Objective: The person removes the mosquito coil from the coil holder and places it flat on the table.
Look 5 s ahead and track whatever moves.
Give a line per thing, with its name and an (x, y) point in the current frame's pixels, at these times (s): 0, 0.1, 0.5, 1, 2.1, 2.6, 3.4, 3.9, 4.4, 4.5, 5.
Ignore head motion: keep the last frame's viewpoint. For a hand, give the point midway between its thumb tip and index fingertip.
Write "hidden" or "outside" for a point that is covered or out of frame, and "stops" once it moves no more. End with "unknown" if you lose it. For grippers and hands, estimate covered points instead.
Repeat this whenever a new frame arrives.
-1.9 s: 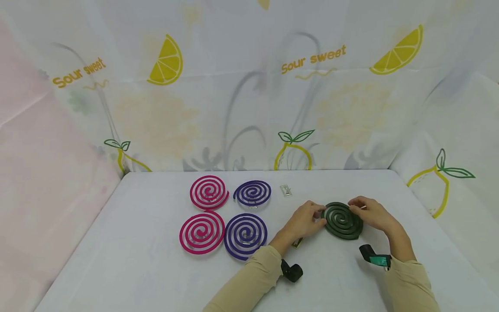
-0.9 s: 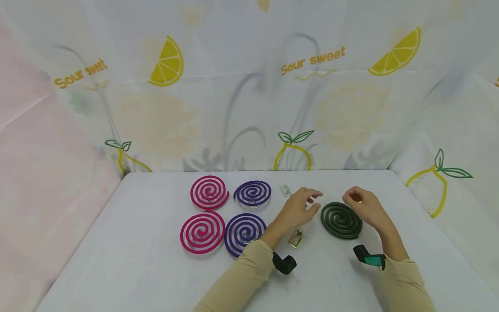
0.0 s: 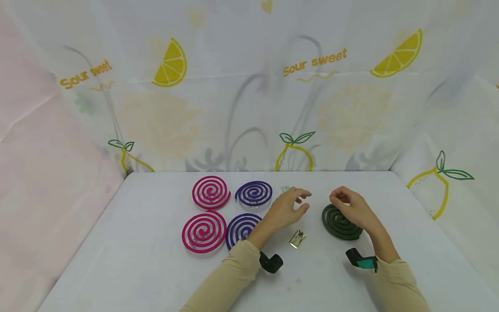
left hand: (306, 201) (304, 201) (299, 202) (289, 203) (259, 204) (249, 208) (237, 212) (236, 214) (238, 217) (238, 218) (239, 226)
right hand: (328, 199) (326, 199) (322, 199) (318, 200) (303, 205) (293, 208) (274, 217) (267, 223) (262, 228) (261, 229) (258, 232)

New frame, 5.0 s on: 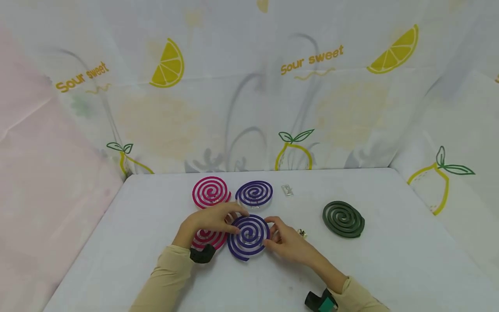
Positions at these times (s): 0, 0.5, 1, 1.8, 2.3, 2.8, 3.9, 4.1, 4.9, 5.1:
purple mosquito coil: (249, 236) (251, 232) (252, 230) (253, 227) (254, 227) (256, 228) (259, 228) (259, 227) (259, 223) (260, 222)
left hand: (240, 226) (243, 221) (244, 218) (244, 216) (244, 216) (244, 218) (245, 218) (246, 217) (243, 208) (245, 208)
right hand: (259, 232) (261, 229) (263, 225) (264, 224) (264, 224) (265, 223) (261, 216) (262, 216) (269, 213) (271, 211)

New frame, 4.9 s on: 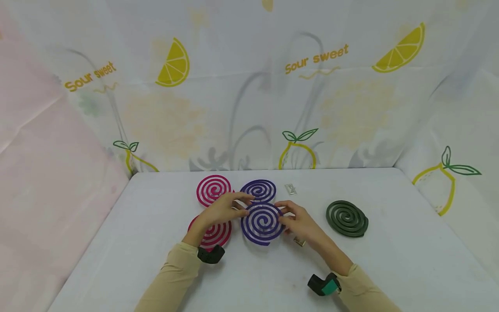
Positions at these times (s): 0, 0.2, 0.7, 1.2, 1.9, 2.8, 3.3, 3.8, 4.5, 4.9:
purple mosquito coil: (263, 222) (264, 220) (268, 216) (273, 214) (283, 207) (294, 205) (298, 205) (301, 207) (306, 209) (310, 210)
left hand: (247, 207) (248, 206) (249, 206) (252, 205) (261, 199) (272, 198) (276, 197) (279, 198) (286, 202) (290, 202)
right hand: (273, 212) (275, 210) (280, 204) (286, 204) (295, 199) (307, 197) (310, 198) (314, 199) (319, 200) (322, 202)

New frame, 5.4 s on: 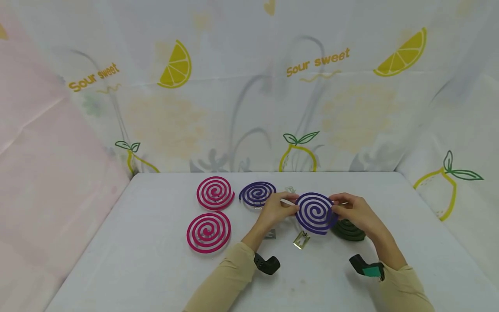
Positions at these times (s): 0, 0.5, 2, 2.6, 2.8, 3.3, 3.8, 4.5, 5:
purple mosquito coil: (316, 212) (319, 213) (335, 215) (339, 217) (340, 218) (344, 219) (345, 221) stops
left hand: (296, 204) (299, 205) (312, 209) (315, 211) (317, 211) (321, 212) (323, 214) (324, 215) (325, 217)
right hand: (327, 204) (329, 204) (344, 204) (348, 207) (349, 207) (353, 209) (354, 211) stops

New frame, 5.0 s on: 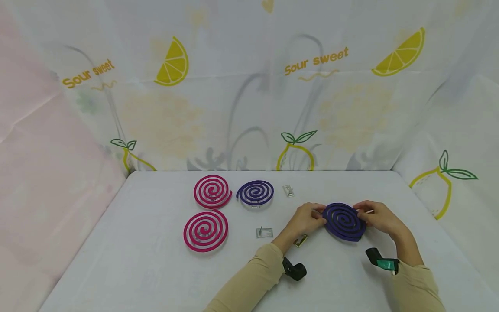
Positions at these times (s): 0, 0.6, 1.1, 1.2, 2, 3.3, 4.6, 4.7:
left hand: (323, 216) (323, 214) (320, 210) (319, 209) (305, 192) (282, 188) (250, 181) (249, 181)
right hand: (353, 213) (352, 213) (352, 204) (351, 203) (329, 198) (302, 197) (279, 195) (278, 195)

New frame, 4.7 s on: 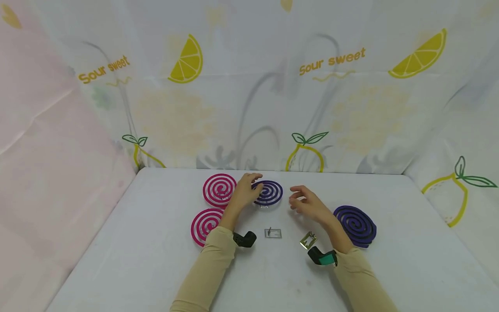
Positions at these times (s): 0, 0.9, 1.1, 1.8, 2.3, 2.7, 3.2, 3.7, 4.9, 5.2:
purple mosquito coil: (265, 192) (266, 193) (267, 191) (266, 191) (268, 190) (269, 190) (274, 190) (277, 190) (286, 193) (287, 194)
right hand: (287, 196) (278, 195) (279, 194) (279, 193) (279, 192) (281, 191) (288, 188) (292, 188) (301, 192) (302, 193)

